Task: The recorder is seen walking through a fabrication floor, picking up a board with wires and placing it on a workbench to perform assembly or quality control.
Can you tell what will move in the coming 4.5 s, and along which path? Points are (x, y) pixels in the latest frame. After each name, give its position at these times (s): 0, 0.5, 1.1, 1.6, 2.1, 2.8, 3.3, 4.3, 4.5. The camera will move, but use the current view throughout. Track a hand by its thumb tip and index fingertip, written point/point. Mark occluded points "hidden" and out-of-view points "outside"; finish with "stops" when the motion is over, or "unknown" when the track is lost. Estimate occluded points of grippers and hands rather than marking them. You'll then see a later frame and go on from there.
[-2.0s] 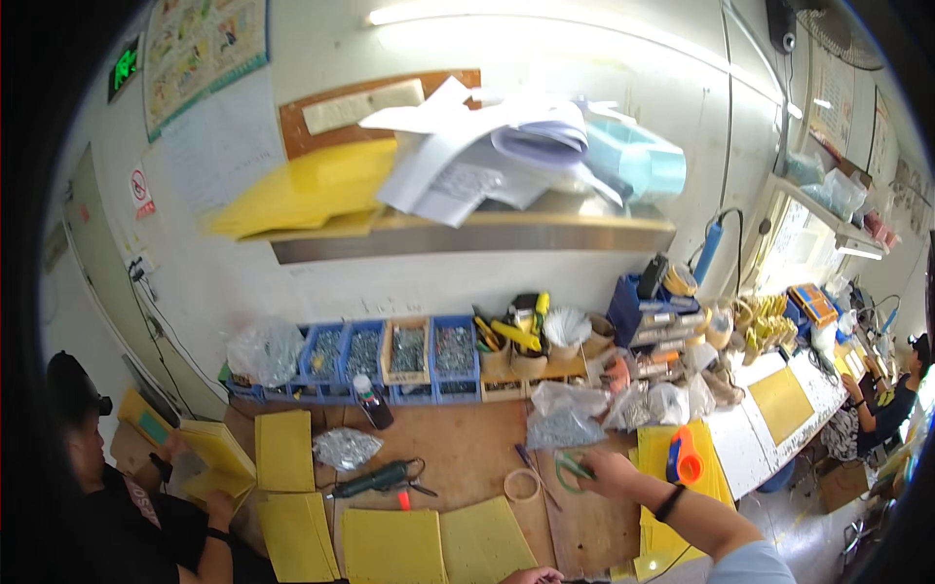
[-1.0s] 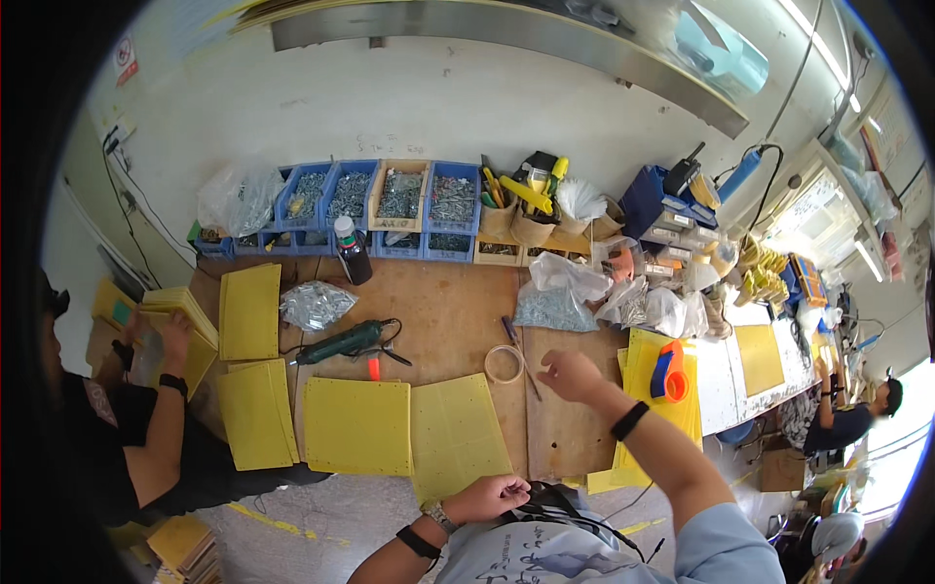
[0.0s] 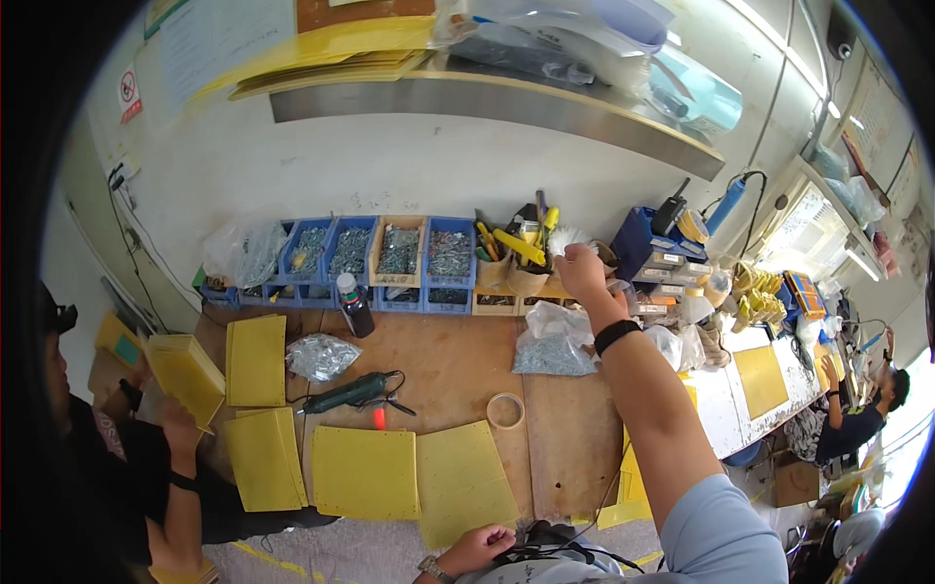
thin beige tape roll: (504, 410) (499, 409) (578, 227) (541, 229) stops
orange and blue tape dispenser: (667, 406) (667, 406) (667, 406) (673, 399) (667, 400) (701, 210) (705, 216) stops
stack of glossy yellow sheets: (643, 460) (643, 460) (643, 460) (643, 460) (643, 460) (643, 460) (643, 460) (656, 446) (646, 447)
left hand: (514, 539)/(512, 536) (515, 536)/(516, 532) (513, 541)/(514, 540) (527, 540)/(528, 540) (565, 535)/(563, 532) (595, 544)/(593, 545) (588, 537)/(584, 540) (602, 477)/(585, 467) (610, 462)/(587, 457)
right hand: (561, 258)/(569, 252) (509, 430)/(504, 414) (575, 263)/(576, 247) (639, 421)/(646, 411) (666, 425)/(670, 423) (706, 228)/(707, 223) (750, 321)/(751, 309) (699, 488)/(701, 485) (698, 470)/(696, 471)

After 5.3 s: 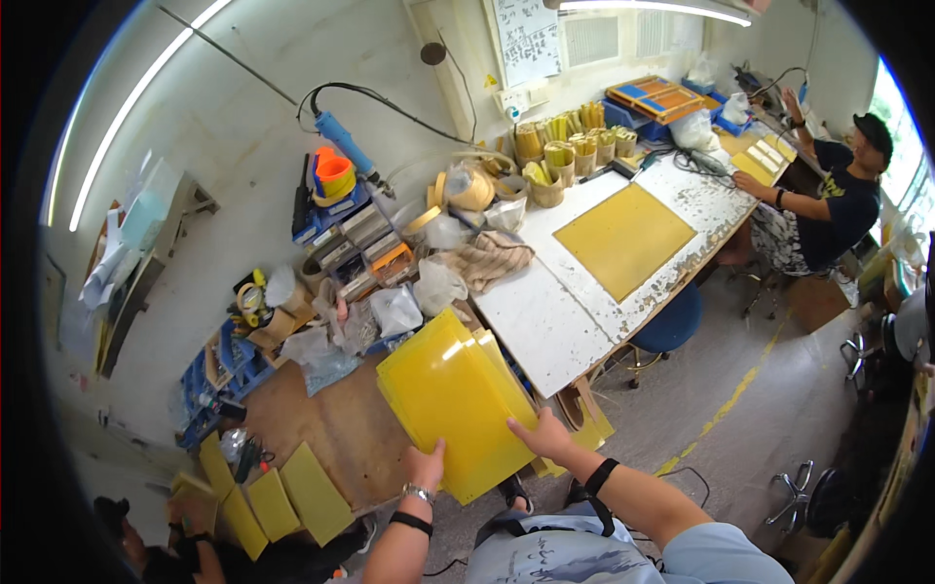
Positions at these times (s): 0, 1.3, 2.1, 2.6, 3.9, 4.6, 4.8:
left hand: (440, 445)/(430, 450) outside (715, 552)/(712, 547) outside unknown
right hand: (506, 426)/(540, 419) outside outside unknown

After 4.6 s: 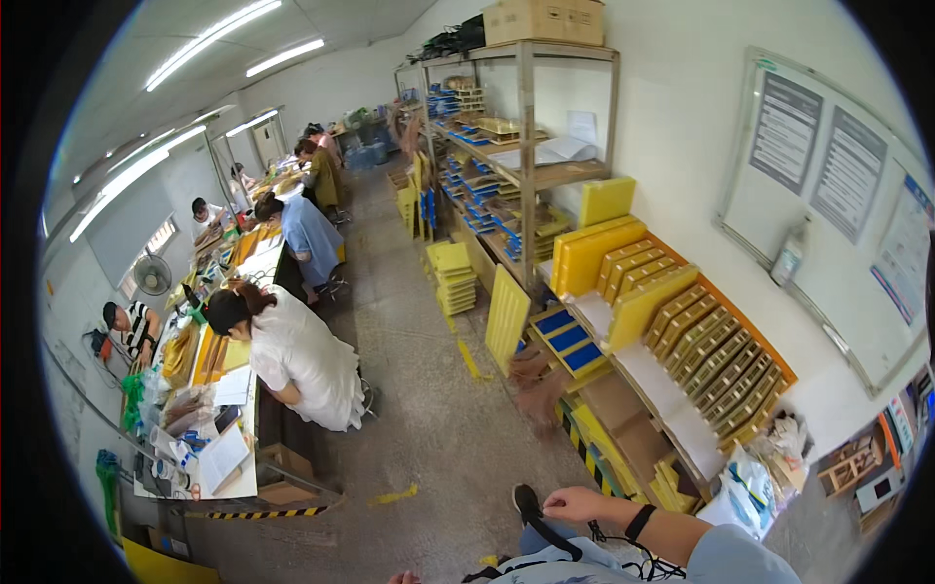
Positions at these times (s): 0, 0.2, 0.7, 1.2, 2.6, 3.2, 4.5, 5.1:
left hand: (408, 570)/(416, 574) (422, 571)/(423, 575) (470, 556)/(471, 563) (491, 575)/(503, 583) (406, 473)/(406, 475) (391, 402)/(394, 395) (415, 291)/(413, 297) (419, 263)/(415, 267)
right hand: (549, 512)/(551, 508) (528, 478)/(531, 478) (484, 401)/(483, 404) (466, 425)/(466, 426) (479, 420)/(486, 423) (512, 361)/(516, 368) (504, 301)/(506, 310) (481, 279)/(482, 288)

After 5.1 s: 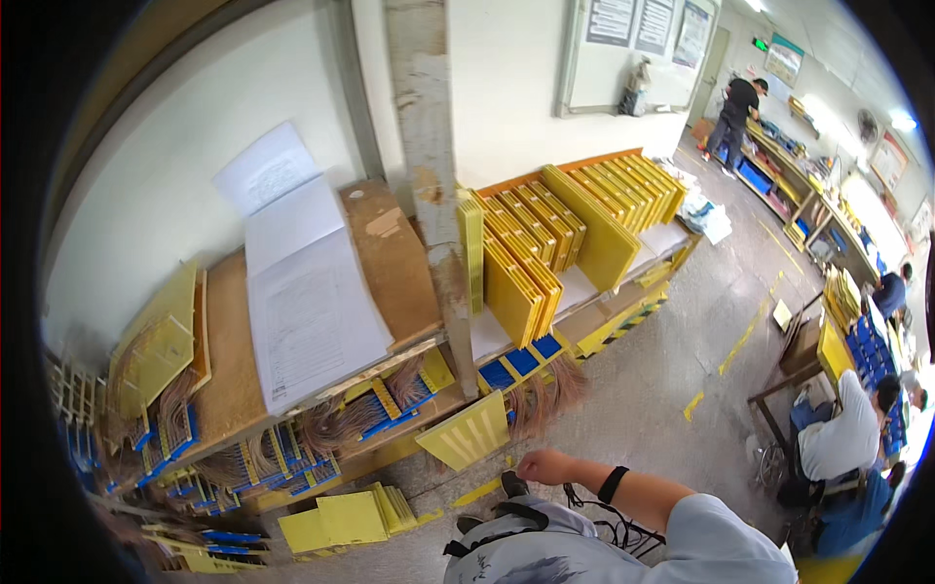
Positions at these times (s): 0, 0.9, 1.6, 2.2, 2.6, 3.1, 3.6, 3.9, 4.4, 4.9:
left hand: outside (454, 581)/(454, 581) outside outside outside outside outside outside outside outside
right hand: (516, 477)/(520, 475) (510, 460)/(511, 465) (453, 511)/(464, 507) (404, 551)/(411, 547) (436, 526)/(444, 528) (424, 520)/(435, 521) (426, 528)/(435, 526) (423, 532)/(432, 531) (425, 546)/(437, 544) (434, 541)/(445, 544)

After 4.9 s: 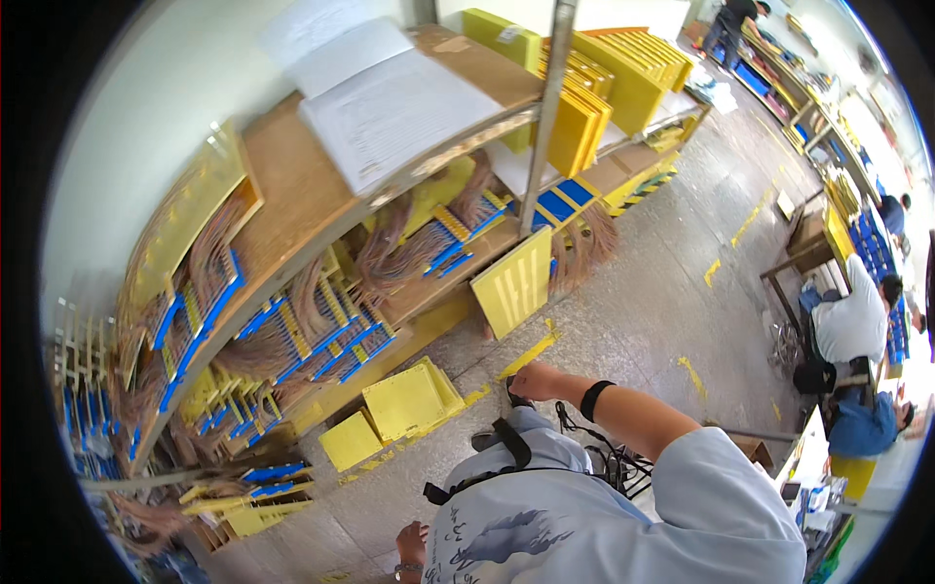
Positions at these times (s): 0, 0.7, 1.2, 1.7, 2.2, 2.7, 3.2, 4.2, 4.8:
large yellow board with wires and blue connectors: (183, 241) (183, 241) (183, 241) (183, 241) (183, 241) (184, 242) (184, 253) (203, 290) (235, 238)
left hand: (419, 522)/(424, 528) (408, 498)/(410, 501) (392, 471)/(389, 467) (219, 466)/(223, 452) (173, 408)/(176, 399) (170, 397)/(174, 386) (173, 420)/(173, 408) (176, 478)/(184, 454) (174, 446)/(153, 417)
right hand: (511, 391)/(521, 394) (505, 369)/(513, 370) (509, 350)/(511, 356) (356, 314)/(359, 316) (256, 288)/(260, 304) (250, 288)/(252, 301) (252, 268)/(258, 288) (281, 368)/(295, 386) (338, 265)/(339, 274)

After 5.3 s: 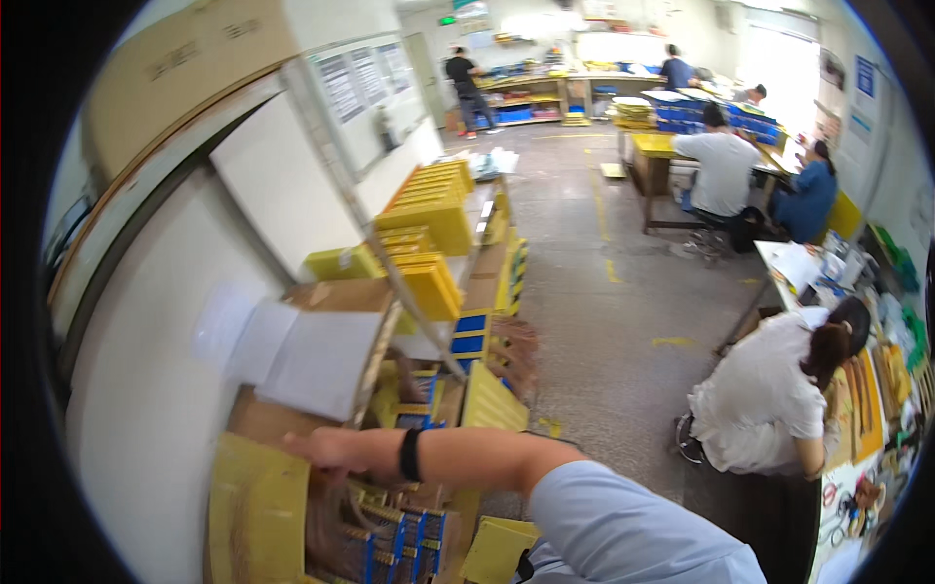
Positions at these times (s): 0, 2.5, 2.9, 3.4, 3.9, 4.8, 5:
large yellow board with wires and blue connectors: (260, 514) (299, 559) (298, 563) (288, 562) (285, 553) (328, 578) (332, 574)
right hand: (284, 440)/(305, 465) (351, 471)/(346, 466) (347, 432)/(342, 442) (315, 418)/(319, 443) (303, 434)/(313, 451) (340, 452)/(349, 464) (351, 456)/(358, 462)

